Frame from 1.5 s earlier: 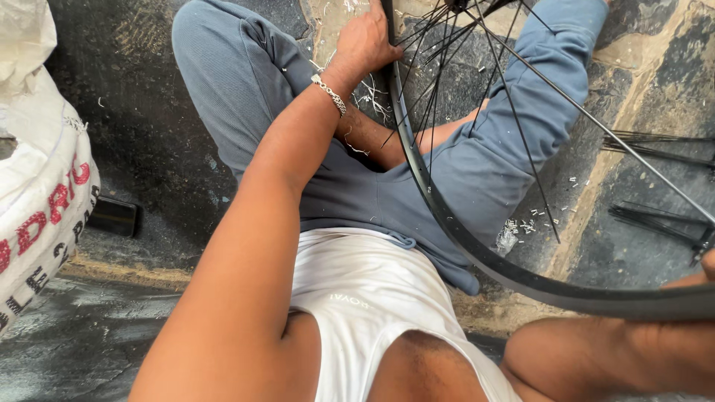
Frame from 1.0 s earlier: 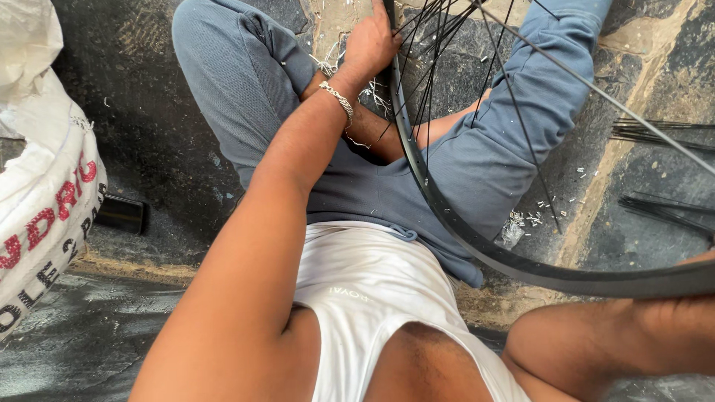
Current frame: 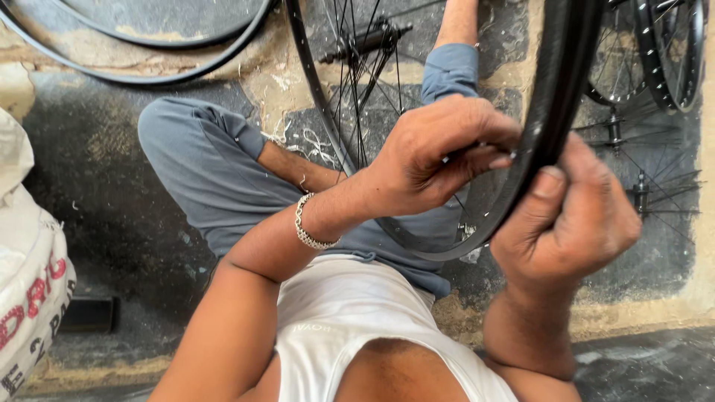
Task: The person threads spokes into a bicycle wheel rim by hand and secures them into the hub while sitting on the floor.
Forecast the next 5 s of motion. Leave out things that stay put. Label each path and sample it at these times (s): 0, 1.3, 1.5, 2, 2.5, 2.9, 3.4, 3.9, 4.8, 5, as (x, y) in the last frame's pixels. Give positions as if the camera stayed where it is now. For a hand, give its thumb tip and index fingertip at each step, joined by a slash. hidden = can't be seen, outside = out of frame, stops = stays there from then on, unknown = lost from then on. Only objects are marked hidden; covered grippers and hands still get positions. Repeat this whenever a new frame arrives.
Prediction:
black bicycle wheel with hub and loose spokes: (413, 67) (425, 64) (417, 67) (404, 53) (410, 42) (417, 47) (425, 66) (420, 74) (407, 95) (406, 96)
left hand: (510, 161)/(520, 134) (511, 177)/(515, 159) (512, 169)/(522, 151) (532, 168)/(538, 137) (485, 169)/(474, 122) (452, 210)/(455, 162) (453, 192)/(451, 179) (461, 211)/(461, 205) (428, 228)/(435, 232) (428, 229)/(437, 237)
right hand: (559, 170)/(557, 130) (550, 207)/(557, 180) (488, 210)/(484, 212) (463, 230)/(457, 220) (507, 195)/(503, 188) (521, 207)/(510, 200) (523, 218)/(511, 207) (517, 240)/(518, 226) (449, 263)/(464, 259) (437, 263)/(452, 259)

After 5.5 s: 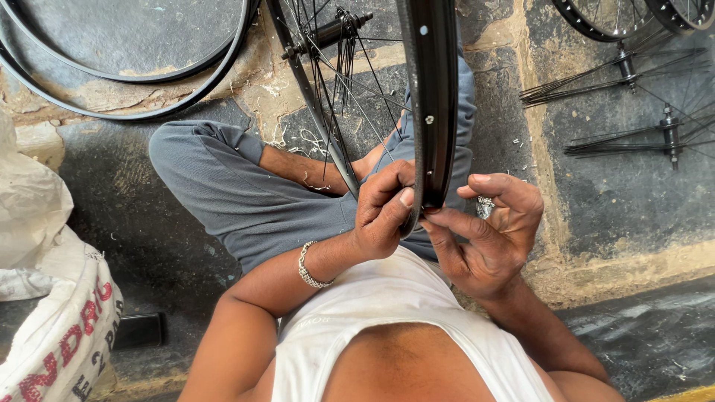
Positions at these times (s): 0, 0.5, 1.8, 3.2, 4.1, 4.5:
black bicycle wheel with hub and loose spokes: (357, 56) (348, 40) (348, 30) (348, 28) (348, 22) (334, 23)
left hand: (409, 194)/(418, 200) (401, 192)/(412, 191) (425, 187)/(437, 193) (432, 173)/(450, 194) (437, 168)/(439, 181) (424, 170)/(436, 191)
right hand: (421, 220)/(433, 212) (427, 208)/(423, 207) (432, 205)/(445, 200) (430, 226)/(458, 184) (361, 118)/(374, 87) (333, 83)/(336, 80)

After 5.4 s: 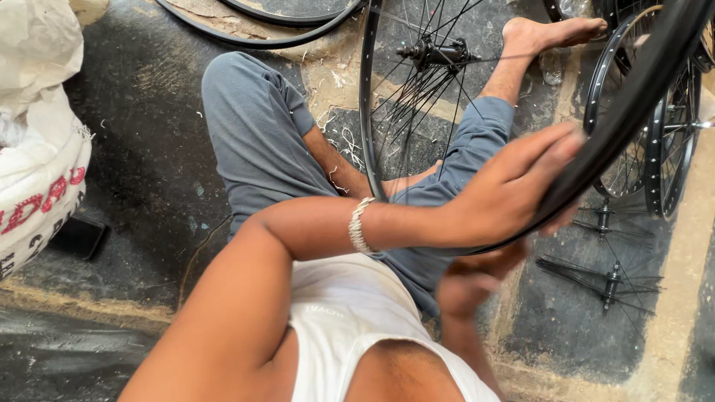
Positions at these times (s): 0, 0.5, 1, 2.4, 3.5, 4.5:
black bicycle wheel with hub and loose spokes: (475, 73) (481, 60) (494, 56) (469, 81) (432, 96) (451, 77)
left hand: (565, 147)/(577, 170) (622, 61)/(644, 31) (439, 125)/(416, 123) (434, 81)/(423, 98) (396, 134)/(405, 140) (409, 138)/(402, 155)
right hand: (471, 248)/(507, 223) (495, 205)/(516, 189) (491, 186)/(505, 177) (401, 229)/(408, 204) (404, 113)/(402, 107) (408, 175)/(400, 158)

